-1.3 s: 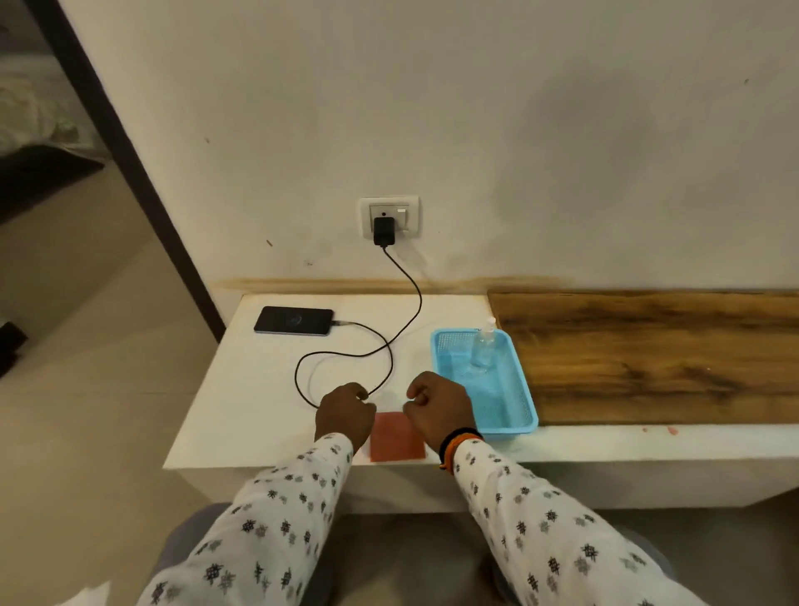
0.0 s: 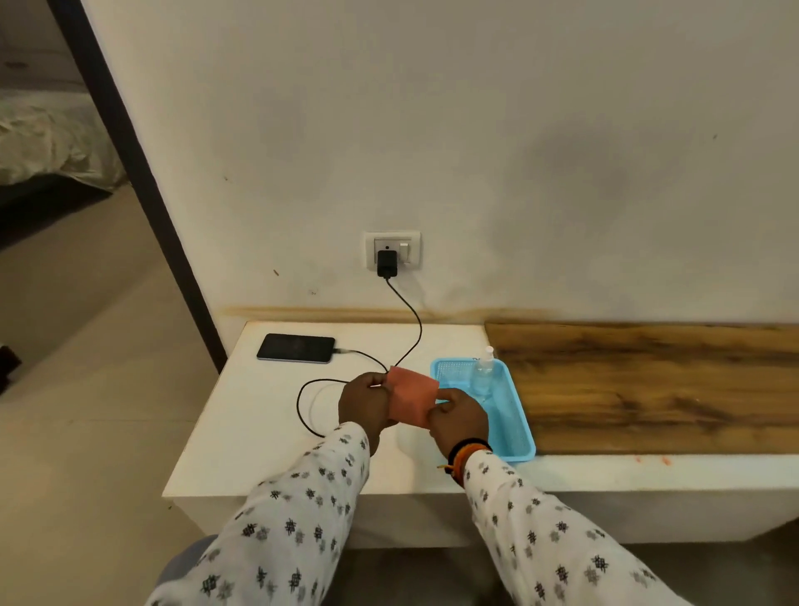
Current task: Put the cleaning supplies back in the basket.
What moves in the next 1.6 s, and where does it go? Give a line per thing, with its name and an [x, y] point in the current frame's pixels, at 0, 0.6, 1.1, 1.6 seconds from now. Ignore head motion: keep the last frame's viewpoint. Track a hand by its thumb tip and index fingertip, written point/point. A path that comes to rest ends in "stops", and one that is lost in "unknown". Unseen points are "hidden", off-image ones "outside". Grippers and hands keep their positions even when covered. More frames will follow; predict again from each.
orange-red cleaning cloth: [411, 396] [484, 411] [486, 421] [478, 430]
left hand: [388, 390]/[394, 382] [458, 411]/[468, 406] [456, 415]/[463, 420] [460, 386]/[460, 384]
right hand: [437, 409]/[432, 397] [511, 413]/[503, 403] [504, 416]/[504, 409] [493, 401]/[492, 405]

